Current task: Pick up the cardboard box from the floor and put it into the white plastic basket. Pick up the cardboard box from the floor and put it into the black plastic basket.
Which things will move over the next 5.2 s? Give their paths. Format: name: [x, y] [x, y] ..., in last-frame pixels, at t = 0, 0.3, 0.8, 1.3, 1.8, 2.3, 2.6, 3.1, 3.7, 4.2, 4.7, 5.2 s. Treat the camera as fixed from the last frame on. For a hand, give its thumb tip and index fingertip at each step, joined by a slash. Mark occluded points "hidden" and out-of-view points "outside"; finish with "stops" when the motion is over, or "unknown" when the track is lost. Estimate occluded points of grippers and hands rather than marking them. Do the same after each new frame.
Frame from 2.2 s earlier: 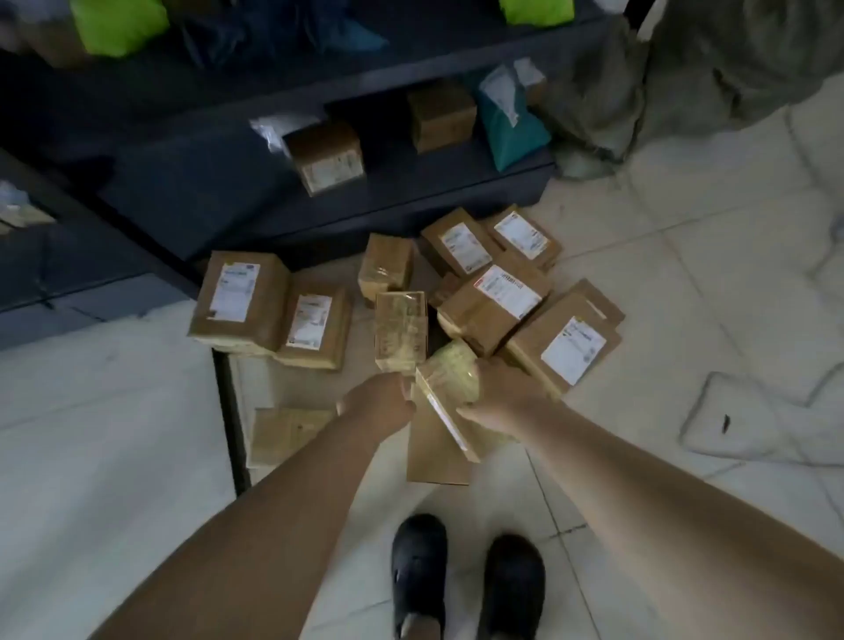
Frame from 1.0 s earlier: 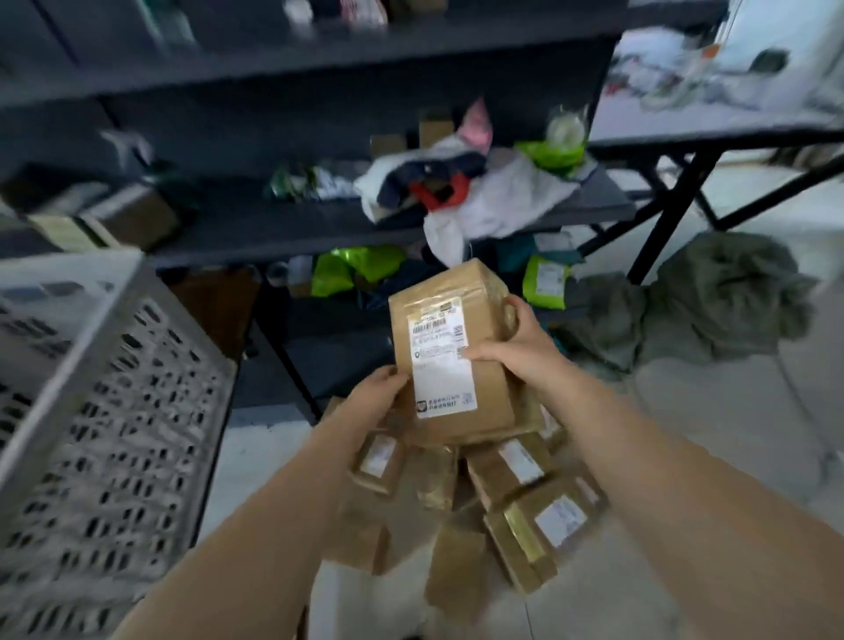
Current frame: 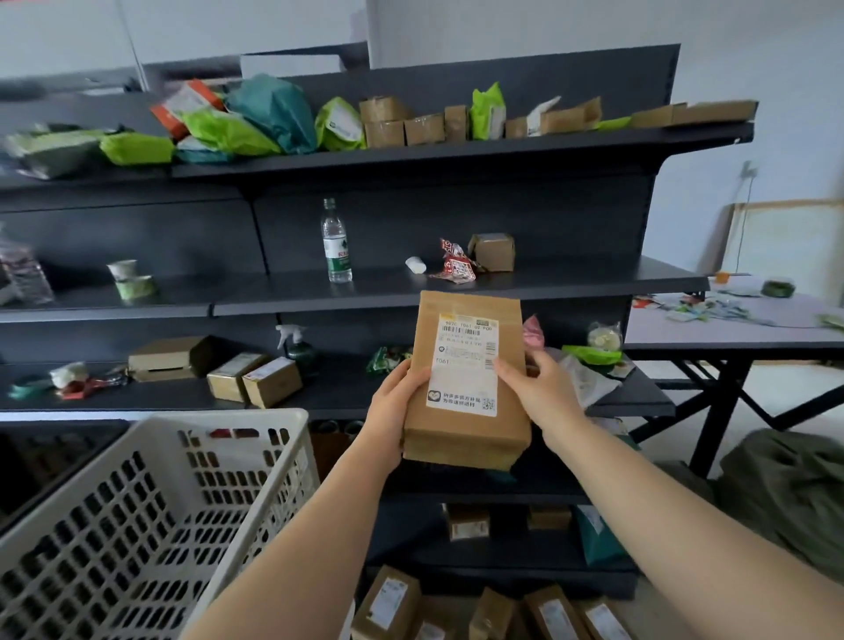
cardboard box with long white label: [467, 380] [482, 356] [449, 353] [200, 397] [44, 452] [128, 465] [165, 484] [180, 530] stops
left hand: [431, 367]/[422, 357] [444, 342]/[446, 324] [398, 330]/[400, 336] [86, 423]/[126, 433] outside [10, 467]/[38, 474] [66, 492]/[74, 476] [106, 590]/[143, 543] [164, 484]/[192, 468] outside/[452, 618] outside outside
right hand: [492, 356]/[507, 349] [514, 349]/[505, 359] [478, 360]/[480, 342] [213, 418]/[244, 356] outside/[27, 424] [81, 466]/[112, 445] [117, 482]/[144, 465] [124, 559]/[157, 527] [166, 497]/[193, 476] outside outside outside

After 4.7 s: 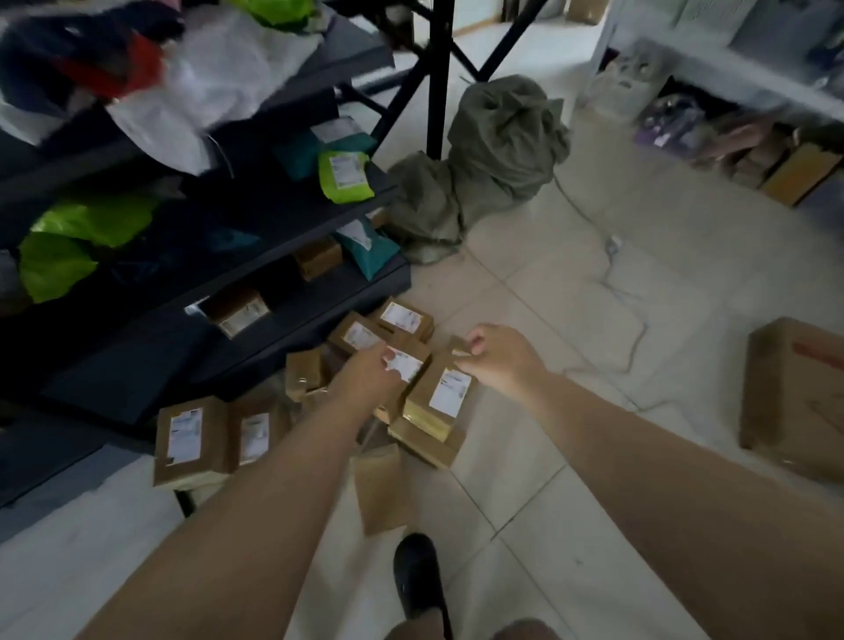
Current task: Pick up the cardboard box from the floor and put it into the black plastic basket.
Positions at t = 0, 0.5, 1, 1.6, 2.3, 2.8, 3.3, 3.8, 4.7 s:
cardboard box with yellow tape and handwriting: [442, 395] [446, 393] [448, 361] outside hidden hidden hidden hidden hidden
left hand: [398, 372]/[395, 362] [423, 388]/[415, 386] [428, 371]/[419, 361] outside unknown
right hand: [455, 359]/[461, 345] [444, 402]/[452, 397] [450, 372]/[465, 363] outside unknown

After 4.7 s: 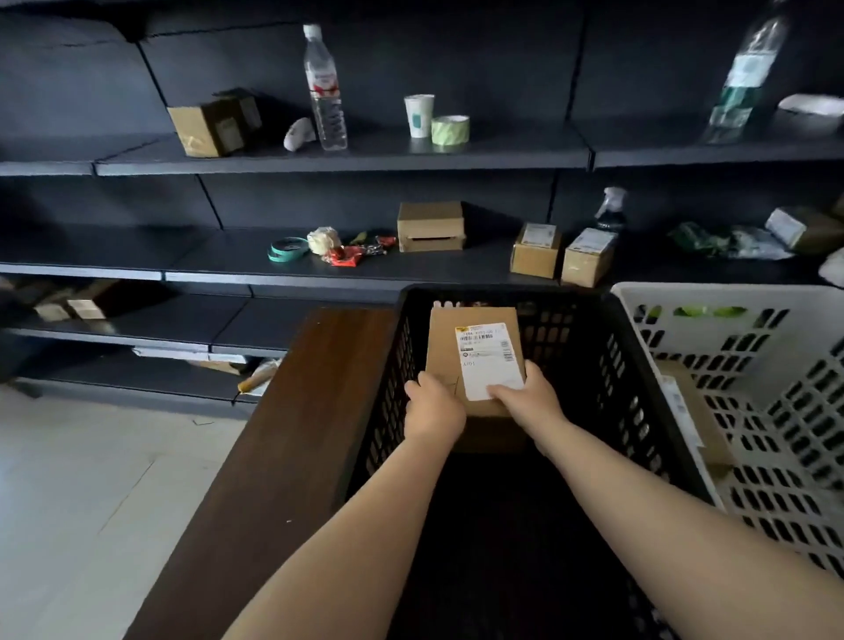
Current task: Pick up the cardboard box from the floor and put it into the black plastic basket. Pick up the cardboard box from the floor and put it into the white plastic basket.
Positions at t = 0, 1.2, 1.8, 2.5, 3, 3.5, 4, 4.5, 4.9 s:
cardboard box with yellow tape and handwriting: [475, 369] [453, 400] stops
left hand: [445, 398]/[429, 384] [727, 350]/[721, 324] outside outside outside outside outside outside outside
right hand: [489, 387]/[506, 365] [809, 385]/[802, 334] outside outside outside outside outside outside outside

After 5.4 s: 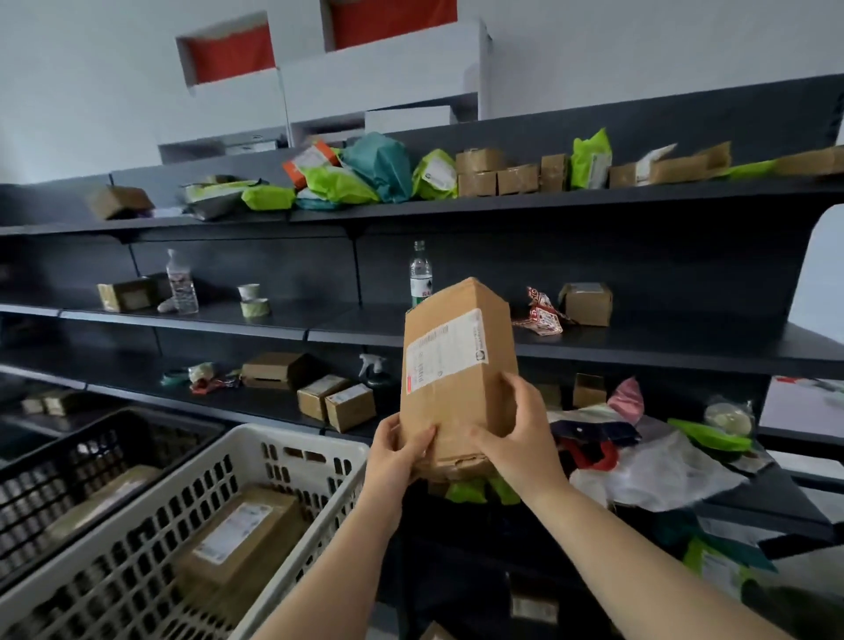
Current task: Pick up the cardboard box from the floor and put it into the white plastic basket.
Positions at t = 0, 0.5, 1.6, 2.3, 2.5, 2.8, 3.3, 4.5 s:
cardboard box with red-marked label: [458, 376] [299, 454] outside [108, 394] [144, 403] [214, 446] [273, 528] [284, 569]
left hand: [435, 424]/[416, 413] [269, 511]/[226, 476] outside [37, 408]/[56, 398] [78, 418]/[101, 409] [156, 461]/[179, 453] [222, 557]/[234, 547] [217, 549]/[243, 536]
right hand: [454, 416]/[496, 370] [331, 480]/[352, 436] outside/[30, 498] [113, 403]/[133, 393] [137, 415]/[159, 405] [187, 454]/[217, 452] [235, 554]/[290, 526] [210, 590]/[241, 566]

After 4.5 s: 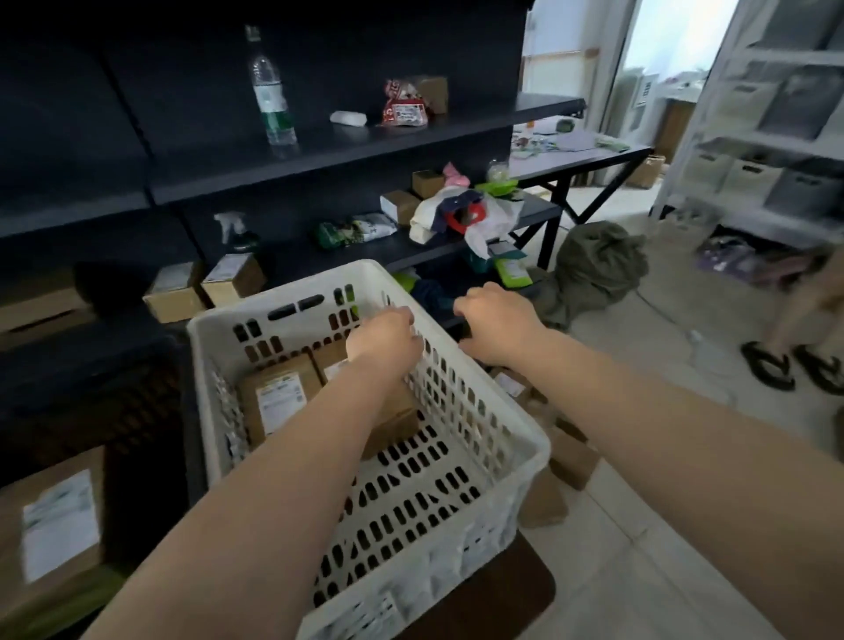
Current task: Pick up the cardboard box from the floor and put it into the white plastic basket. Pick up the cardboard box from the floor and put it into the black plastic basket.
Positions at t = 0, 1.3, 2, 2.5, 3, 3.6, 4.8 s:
taped cardboard box with QR code: hidden [521, 377] [496, 428] [502, 367] [507, 264] [517, 214] [459, 183]
left hand: [414, 329]/[410, 319] [504, 388]/[495, 386] [494, 425]/[482, 430] [500, 369]/[492, 373] [518, 251]/[471, 286] [505, 204]/[472, 224] [430, 199]/[407, 196]
right hand: [456, 335]/[457, 312] [535, 377]/[530, 366] [497, 430]/[502, 423] [505, 366]/[504, 356] [518, 267]/[523, 232] [534, 206]/[531, 192] [494, 171]/[478, 157]

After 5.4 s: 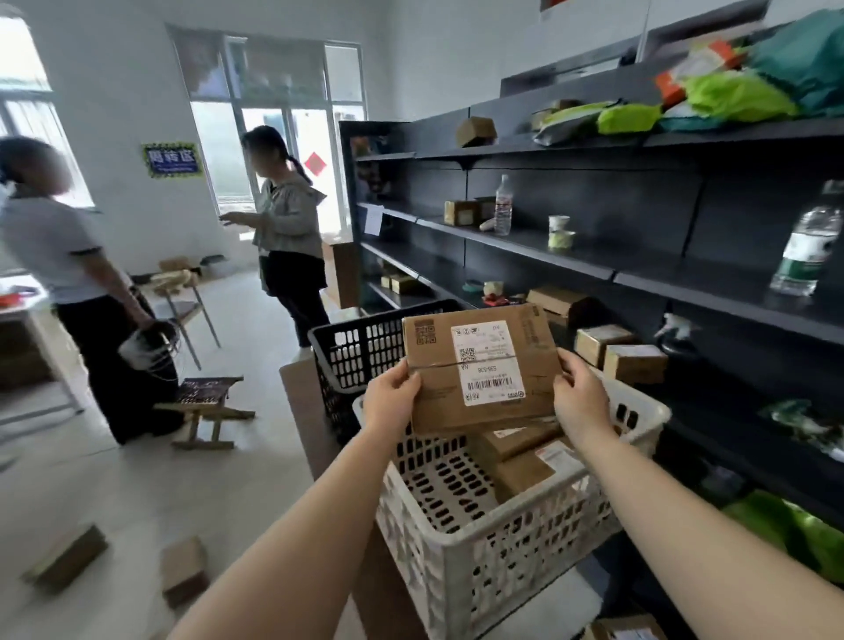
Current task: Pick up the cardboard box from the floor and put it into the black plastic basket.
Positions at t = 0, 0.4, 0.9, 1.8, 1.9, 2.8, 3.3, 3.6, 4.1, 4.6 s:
taped cardboard box with QR code: [483, 368] [387, 350] [398, 338] [486, 333] [497, 351] [517, 417] [506, 449] [502, 452] [502, 452] hidden
left hand: [416, 373]/[415, 353] [323, 349]/[324, 343] [323, 325]/[322, 318] [402, 296]/[398, 289] [413, 305]/[408, 300] [436, 352]/[439, 352] [419, 391]/[445, 382] [422, 374]/[435, 375] [449, 333]/[458, 336] [499, 525]/[516, 523]
right hand: [559, 368]/[553, 344] [408, 348]/[428, 320] [383, 325]/[412, 306] [443, 284]/[463, 277] [453, 294]/[470, 288] [454, 323]/[477, 315] [424, 404]/[448, 385] [431, 386]/[443, 382] [456, 350]/[465, 350] [493, 609]/[528, 618]

